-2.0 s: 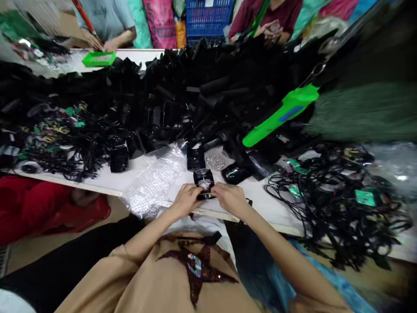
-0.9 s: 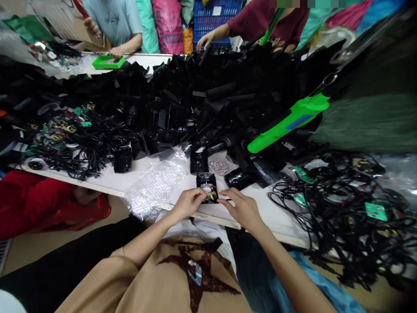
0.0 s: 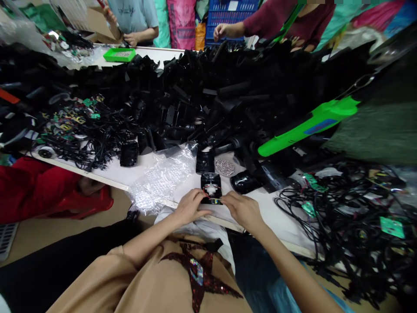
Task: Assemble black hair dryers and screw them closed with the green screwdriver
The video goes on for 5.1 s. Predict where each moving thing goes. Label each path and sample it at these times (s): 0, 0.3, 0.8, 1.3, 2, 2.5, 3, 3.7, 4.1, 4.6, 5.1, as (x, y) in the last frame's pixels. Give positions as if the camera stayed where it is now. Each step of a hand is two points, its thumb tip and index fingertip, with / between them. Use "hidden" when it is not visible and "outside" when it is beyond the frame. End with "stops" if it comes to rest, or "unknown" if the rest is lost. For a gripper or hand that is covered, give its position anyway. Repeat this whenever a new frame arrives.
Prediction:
black power cord: hidden hidden hidden hidden (249, 229) (232, 232) (242, 198) (255, 216) stops
left hand: (212, 210)/(210, 197) (209, 208)/(209, 196) (208, 205)/(207, 193) (210, 205)/(209, 197) (209, 205)/(214, 199) (206, 204)/(210, 198) (210, 203)/(212, 197) stops
right hand: (224, 199)/(221, 199) (224, 202)/(219, 201) (220, 201)/(217, 193) (222, 201)/(218, 200) (258, 245)/(254, 244) (241, 237)/(237, 244) (254, 208)/(250, 208) (221, 195)/(219, 194) (222, 201)/(220, 198) (223, 202)/(216, 200) (225, 205)/(219, 200)

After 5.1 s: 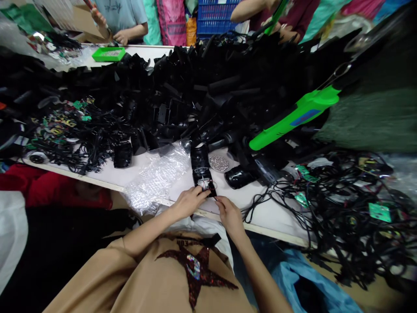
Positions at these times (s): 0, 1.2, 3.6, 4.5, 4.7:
black housing half with wired internals: (204, 182) (204, 182) (193, 184) (202, 182) (202, 182)
black curved housing cover: hidden hidden (205, 136) (249, 185) (244, 189)
black power cord: (251, 210) (250, 206) (242, 208) stops
left hand: (206, 200)/(210, 191) (204, 201)/(206, 189) (186, 146)/(183, 132) (193, 175)/(200, 177) (188, 170)/(191, 165)
right hand: (220, 201)/(214, 197) (214, 197)/(211, 191) (222, 124)/(222, 117) (240, 190)/(241, 176) (240, 191)/(244, 179)

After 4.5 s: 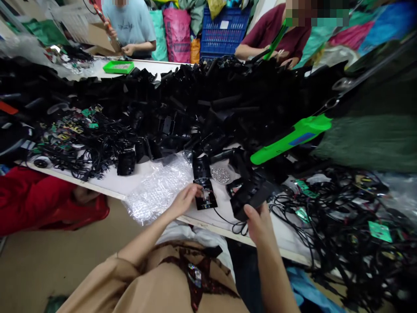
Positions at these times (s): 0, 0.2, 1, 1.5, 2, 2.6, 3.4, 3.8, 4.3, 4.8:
black housing half with wired internals: (205, 194) (204, 193) (200, 199) (201, 202) (201, 205) (200, 207) (204, 209) (206, 210) (213, 216) (213, 212)
black curved housing cover: (251, 198) (246, 201) (215, 197) (208, 198) (207, 202) (207, 205) (209, 205) (210, 206) (215, 213) (213, 209)
left hand: (196, 186)/(203, 188) (191, 180)/(194, 175) (194, 196)/(196, 183) (199, 204)/(200, 187) (201, 213)/(202, 188) (202, 214)/(203, 191) (202, 216)/(207, 190) (203, 221)/(207, 189) (204, 214)/(220, 204) (205, 212)/(220, 202)
right hand: (243, 203)/(243, 189) (242, 204)/(245, 192) (211, 203)/(225, 189) (204, 204)/(218, 188) (204, 215)/(217, 193) (204, 217)/(217, 196) (207, 220)/(218, 196) (204, 223)/(224, 202) (207, 226)/(226, 205) (228, 219)/(223, 219)

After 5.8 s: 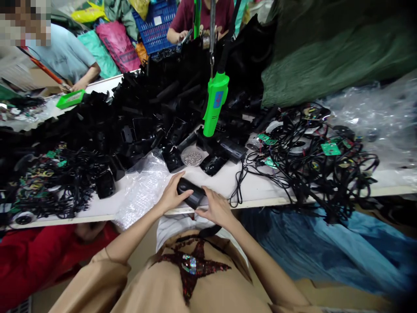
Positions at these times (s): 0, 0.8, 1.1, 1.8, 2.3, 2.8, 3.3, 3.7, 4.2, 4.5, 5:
left hand: (190, 189)/(186, 172) (186, 190)/(180, 174) (186, 212)/(187, 181) (182, 192)/(178, 181) (192, 198)/(178, 175) (192, 204)/(184, 176) (171, 184)/(183, 176) (186, 193)/(184, 176) (191, 198)/(186, 177) (192, 201)/(187, 178) (194, 205)/(190, 179)
right hand: (197, 209)/(202, 186) (195, 209)/(197, 184) (197, 205)/(197, 185) (197, 204)/(199, 183) (195, 198)/(198, 175) (199, 202)/(202, 180) (197, 196)/(199, 174) (200, 196)/(202, 173) (201, 198)/(201, 174) (199, 199)/(198, 175) (198, 203)/(197, 175)

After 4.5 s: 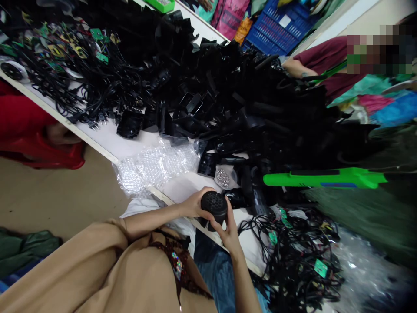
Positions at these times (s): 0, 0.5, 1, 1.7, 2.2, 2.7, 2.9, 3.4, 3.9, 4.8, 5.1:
black housing half with wired internals: (212, 210) (213, 212) (213, 203) (207, 203) (210, 206) (214, 217) (215, 218) (212, 211) (204, 207) stops
black curved housing cover: (216, 207) (217, 210) (215, 200) (210, 199) (213, 203) (217, 212) (218, 212) (215, 208) (208, 204) (238, 209) (244, 211)
left hand: (216, 222)/(219, 193) (216, 228)/(222, 198) (219, 221)/(212, 185) (207, 198)/(207, 181) (207, 206)/(209, 183) (209, 227)/(217, 196) (211, 225)/(218, 193) (215, 198)/(211, 188) (195, 212)/(209, 184) (196, 214)/(209, 189) (201, 218)/(211, 191)
right hand: (213, 219)/(226, 198) (210, 222)/(226, 197) (208, 213)/(225, 192) (208, 214)/(221, 197) (209, 221)/(223, 199) (210, 230)/(227, 206) (210, 228)/(227, 206) (215, 214)/(218, 204) (206, 217)/(218, 196) (238, 222)/(251, 208) (216, 202)/(209, 194)

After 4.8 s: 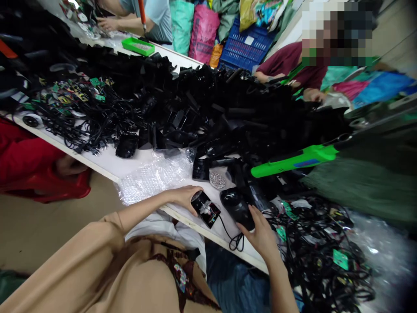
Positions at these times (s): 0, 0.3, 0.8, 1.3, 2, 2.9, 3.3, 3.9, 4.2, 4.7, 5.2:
black housing half with wired internals: (205, 209) (205, 208) (202, 203) (201, 200) (203, 200) (203, 201) (204, 203) (206, 204) (207, 206) (202, 206) (203, 207)
left hand: (196, 219)/(206, 193) (201, 221)/(207, 195) (196, 182)/(206, 183) (208, 192)/(209, 186) (210, 198)/(211, 187) (205, 187)/(215, 193) (204, 185)/(213, 193) (204, 186)/(214, 194) (204, 191)/(205, 187) (193, 230)/(200, 189) (190, 227)/(204, 189)
right hand: (240, 221)/(249, 205) (212, 203)/(204, 196) (212, 194)/(210, 196) (214, 195)/(211, 195) (217, 192)/(211, 192) (216, 186)/(212, 187) (222, 194)/(217, 193) (217, 202)/(215, 197) (217, 202)/(213, 197) (239, 219)/(249, 205) (238, 222)/(251, 203)

